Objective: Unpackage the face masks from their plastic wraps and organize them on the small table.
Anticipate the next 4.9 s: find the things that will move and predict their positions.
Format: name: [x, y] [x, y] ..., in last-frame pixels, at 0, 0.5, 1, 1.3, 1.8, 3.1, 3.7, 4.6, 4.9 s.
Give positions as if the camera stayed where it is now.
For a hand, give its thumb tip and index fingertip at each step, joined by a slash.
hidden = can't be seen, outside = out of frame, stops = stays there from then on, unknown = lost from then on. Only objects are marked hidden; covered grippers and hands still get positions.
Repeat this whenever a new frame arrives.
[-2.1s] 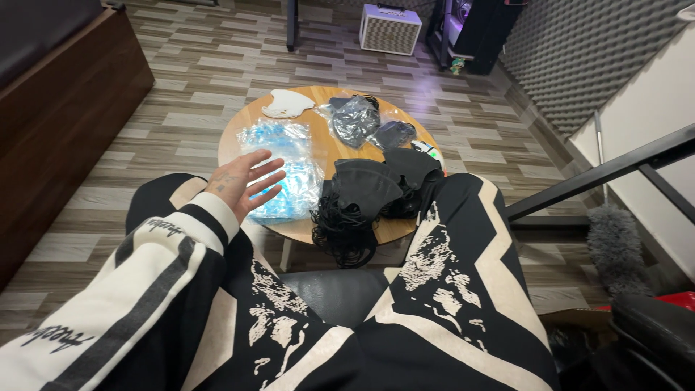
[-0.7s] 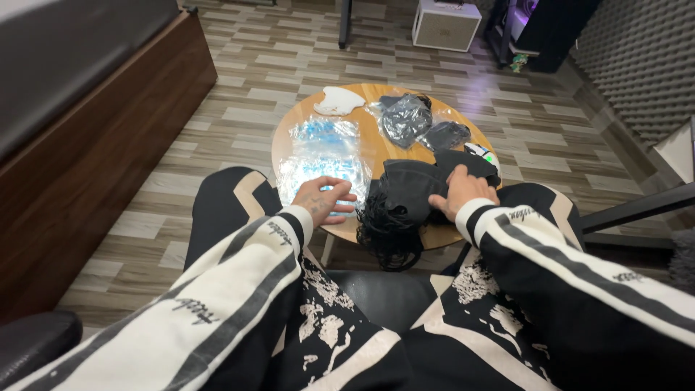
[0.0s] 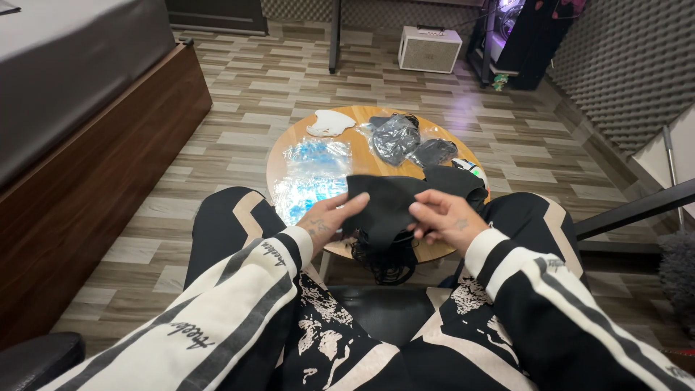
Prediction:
black face mask: [383, 204] [351, 207] [350, 205] [350, 207] [351, 207] hidden hidden hidden hidden
black face mask: hidden [403, 197] [403, 197] [406, 197] [415, 193] [372, 217] [377, 228] [381, 221] [370, 218]
left hand: [376, 193]/[366, 196] [342, 197]/[338, 205] [343, 195]/[339, 202] [345, 195]/[341, 202] [343, 197]/[340, 204] [369, 206]/[368, 217] [372, 200]/[370, 211] [368, 191]/[373, 205] [356, 207]/[351, 218]
right hand: [413, 208]/[410, 205] [421, 204]/[422, 199] [413, 218]/[430, 192] [416, 213]/[437, 187] [439, 191]/[446, 187] [402, 213]/[409, 219] [401, 213]/[397, 213] [404, 206]/[396, 213] [411, 203]/[410, 206]

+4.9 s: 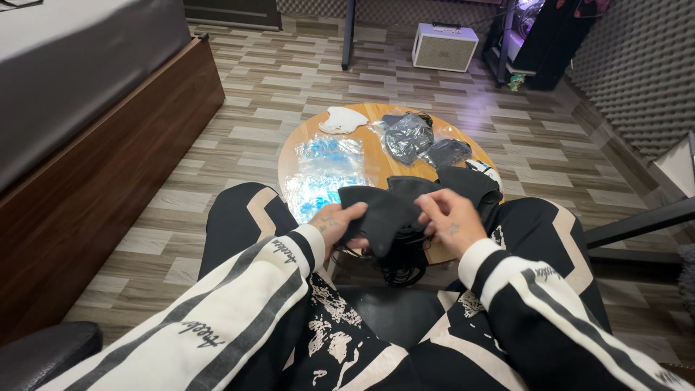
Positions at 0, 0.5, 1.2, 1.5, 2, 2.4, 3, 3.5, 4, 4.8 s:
black face mask: [380, 215] [367, 211] [368, 212] [359, 204] hidden hidden hidden hidden hidden hidden
black face mask: [413, 189] [417, 198] [438, 190] [435, 194] [381, 218] [381, 222] [393, 220] [388, 219] [369, 206] [371, 207]
left hand: [367, 203]/[361, 214] [346, 203]/[339, 213] [356, 203]/[350, 213] [349, 196]/[343, 207] [378, 202]/[378, 215] [381, 175]/[376, 208] [374, 180]/[372, 177] [374, 183]/[378, 192] [360, 200]/[354, 210] [361, 199]/[357, 209]
right hand: [422, 201]/[421, 204] [432, 206]/[455, 195] [464, 191]/[470, 190] [465, 188]/[465, 182] [412, 214]/[415, 216] [411, 219]/[411, 222] [413, 209]/[406, 213] [409, 204]/[402, 212] [426, 200]/[429, 200] [440, 205]/[452, 199]

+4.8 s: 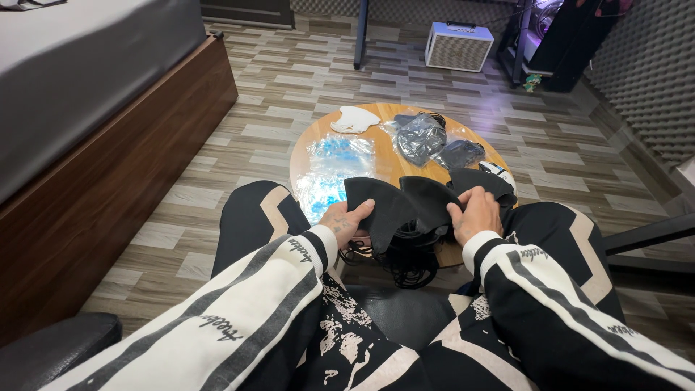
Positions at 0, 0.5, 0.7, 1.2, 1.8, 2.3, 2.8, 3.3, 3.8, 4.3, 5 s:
black face mask: [380, 207] [374, 202] [365, 198] hidden hidden hidden hidden hidden hidden hidden hidden
black face mask: [429, 200] [440, 184] [445, 185] [388, 213] [390, 215] [396, 218] [397, 222] [390, 221] [380, 215] [378, 215] [370, 205]
black face mask: hidden hidden hidden [425, 189] [425, 189] [425, 189] [425, 189] [425, 189] [425, 199] [428, 201] [425, 221]
left hand: [370, 199]/[366, 209] [368, 194]/[362, 206] [353, 194]/[348, 206] [388, 198]/[384, 219] [376, 189]/[377, 210] [372, 173]/[379, 180] [371, 173]/[379, 183] [388, 203]/[382, 218] [368, 201]/[362, 215] [365, 203]/[360, 216] [363, 195]/[354, 210]
right hand: [451, 206]/[463, 201] [480, 185]/[478, 179] [472, 191]/[471, 183] [420, 210]/[423, 209] [420, 208]/[414, 218] [421, 202]/[414, 211] [416, 202]/[405, 211] [418, 194]/[409, 207] [437, 217]/[451, 205] [448, 209]/[459, 203] [445, 204]/[440, 199]

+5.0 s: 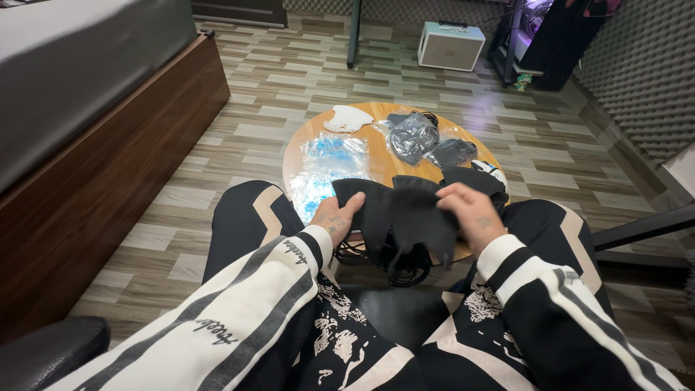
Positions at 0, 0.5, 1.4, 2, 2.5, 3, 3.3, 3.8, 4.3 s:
black face mask: [421, 219] [389, 219] [399, 222] [400, 220] [379, 207] [371, 203] [373, 204] [373, 205] [367, 202]
black face mask: hidden [421, 190] [421, 190] [421, 190] [421, 190] [421, 190] [422, 196] [431, 195] [436, 208]
left hand: [359, 194]/[351, 209] [384, 203]/[383, 221] [376, 179]/[375, 177] [378, 179]/[382, 188] [366, 198]/[363, 208] [362, 195]/[361, 205] [363, 196]/[362, 206] [362, 196]/[362, 207] [357, 193]/[357, 204]
right hand: [440, 202]/[436, 197] [416, 207]/[420, 210] [418, 201]/[407, 209] [419, 199]/[410, 210] [438, 192]/[433, 200] [427, 215]/[446, 196] [427, 218]/[449, 194] [454, 198]/[460, 195] [466, 191]/[461, 182]

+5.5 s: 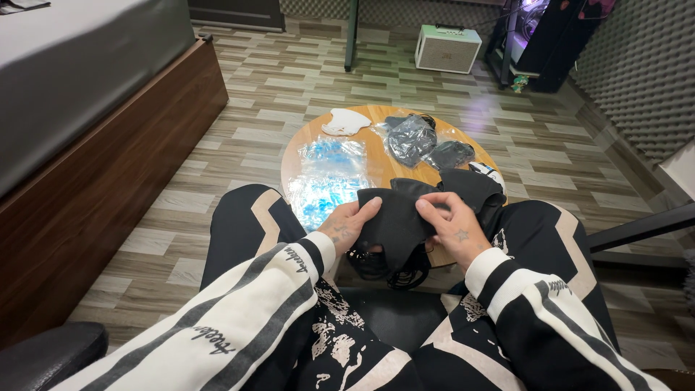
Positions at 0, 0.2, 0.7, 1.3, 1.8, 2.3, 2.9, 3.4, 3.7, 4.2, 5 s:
black face mask: [393, 223] [394, 225] [394, 221] [385, 216] [381, 213] [382, 213] [370, 203] hidden hidden hidden hidden
black face mask: [415, 188] [415, 188] [415, 188] [415, 188] [420, 198] [428, 198] [448, 188] [383, 217] [387, 216] [390, 217] [398, 223]
left hand: [389, 198]/[391, 216] [387, 195]/[383, 207] [372, 178]/[381, 181] [381, 207]/[375, 218] [377, 205]/[372, 216] [377, 206]/[374, 215] [368, 196]/[364, 207] [373, 205]/[369, 212] [380, 206]/[376, 222] [385, 190]/[383, 211] [375, 179]/[382, 180]
right hand: [416, 204]/[421, 202] [416, 206]/[410, 214] [413, 207]/[402, 217] [429, 196]/[431, 201] [431, 221]/[451, 201] [453, 203]/[461, 199] [492, 182]/[487, 176] [418, 215]/[417, 209] [421, 209]/[427, 212] [422, 212]/[418, 219] [418, 205]/[407, 220]

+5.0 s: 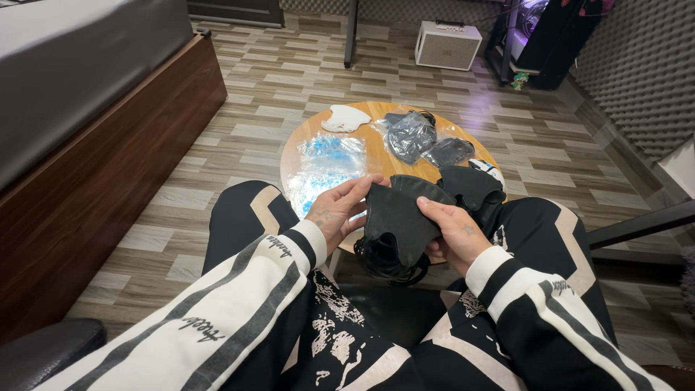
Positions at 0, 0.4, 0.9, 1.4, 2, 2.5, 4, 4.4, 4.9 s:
black face mask: [399, 220] [396, 213] [379, 209] [379, 210] [378, 209] [364, 197] hidden hidden hidden
black face mask: [421, 188] [421, 188] [421, 188] [422, 196] [438, 187] [420, 213] [386, 210] stops
left hand: [374, 176]/[382, 177] [376, 175]/[385, 190] [379, 199]/[372, 212] [377, 201]/[371, 213] [375, 200]/[370, 212] [364, 191]/[359, 203] [361, 170]/[371, 170] [362, 167]/[372, 170] [366, 167]/[377, 176]
right hand: [418, 203]/[406, 218] [421, 195]/[410, 207] [434, 188]/[433, 192] [431, 218]/[452, 199] [462, 188]/[464, 183] [450, 199]/[445, 191] [410, 199]/[401, 210] [403, 202]/[392, 211] [402, 198]/[393, 208]

